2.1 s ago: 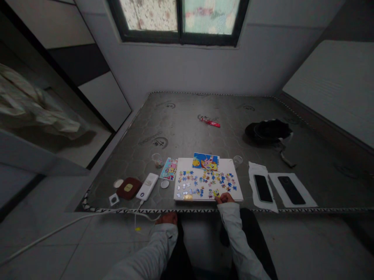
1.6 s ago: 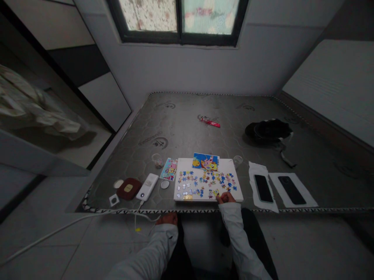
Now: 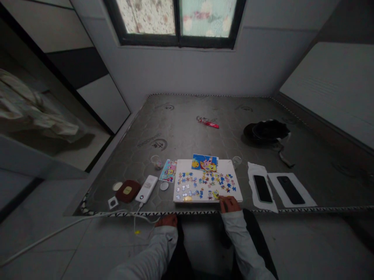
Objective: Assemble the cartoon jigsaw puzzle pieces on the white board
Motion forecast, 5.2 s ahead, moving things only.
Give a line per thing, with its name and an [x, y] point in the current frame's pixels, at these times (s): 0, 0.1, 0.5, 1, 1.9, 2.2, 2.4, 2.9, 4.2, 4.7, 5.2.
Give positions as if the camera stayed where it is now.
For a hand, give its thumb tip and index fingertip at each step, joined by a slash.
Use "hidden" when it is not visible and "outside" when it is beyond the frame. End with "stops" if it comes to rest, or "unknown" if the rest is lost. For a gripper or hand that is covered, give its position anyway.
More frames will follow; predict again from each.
right hand: [222, 200]/[219, 196] [221, 202]/[218, 197] [217, 203]/[215, 196] [216, 203]/[214, 197] [214, 202]/[211, 198] [215, 205]/[212, 201] [214, 204]/[211, 199] [213, 203]/[210, 199] [220, 201]/[218, 196] stops

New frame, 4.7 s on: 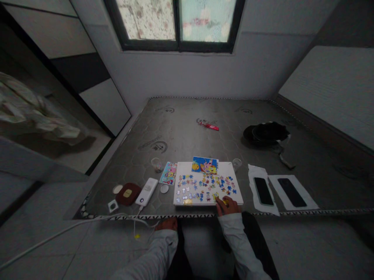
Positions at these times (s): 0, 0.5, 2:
right hand: [219, 204]/[217, 198] [219, 203]/[217, 198] [239, 212]/[240, 219]

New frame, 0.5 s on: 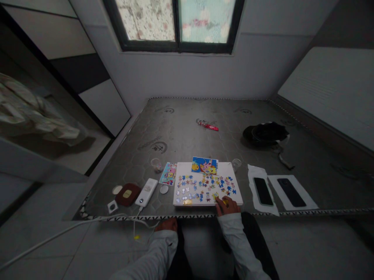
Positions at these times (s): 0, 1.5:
right hand: [218, 204]/[217, 198] [238, 213]/[240, 219]

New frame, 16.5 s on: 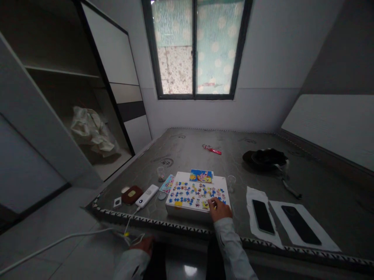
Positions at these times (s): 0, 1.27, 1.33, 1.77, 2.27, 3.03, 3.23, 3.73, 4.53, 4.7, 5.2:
small yellow jigsaw piece: hidden [208, 190] [208, 190] [209, 190] [209, 190] [208, 188] [206, 198] [197, 217] [189, 222] stops
left hand: [149, 250]/[155, 243] [154, 245]/[162, 240] [153, 245]/[162, 241] [150, 247]/[161, 242] [151, 247]/[161, 241] [153, 247]/[161, 242] [157, 248]/[165, 243] [180, 230]/[188, 220] [187, 228]/[188, 221] stops
right hand: [211, 200]/[210, 203] [210, 188]/[210, 188] [210, 188]/[209, 187] [210, 188]/[211, 188] [210, 188]/[211, 189] [208, 186]/[211, 189] [204, 199]/[206, 196] [196, 221]/[198, 215] [189, 224]/[189, 217] [188, 224]/[189, 220] [188, 227]/[190, 224]

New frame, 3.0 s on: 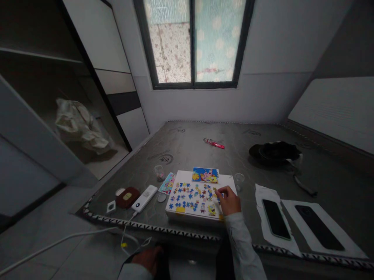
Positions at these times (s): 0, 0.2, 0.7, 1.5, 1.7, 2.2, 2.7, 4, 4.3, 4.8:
small yellow jigsaw piece: [216, 192] [214, 205] [204, 230] [195, 237] [193, 236] [192, 238] stops
left hand: [152, 262]/[163, 255] [157, 265]/[167, 257] [185, 249]/[194, 235] [193, 246]/[194, 234] [191, 243]/[192, 234] [189, 246]/[191, 237] [187, 246]/[190, 238] [188, 247]/[191, 239] [189, 252]/[190, 240] [189, 251]/[190, 240]
right hand: [216, 190]/[219, 193] [213, 208]/[213, 202] [204, 237]/[205, 226] [196, 241]/[195, 230] [194, 241]/[195, 232] [194, 245]/[196, 237] [193, 245]/[193, 235] [193, 245]/[191, 235] [193, 245]/[191, 236] [193, 242]/[192, 236]

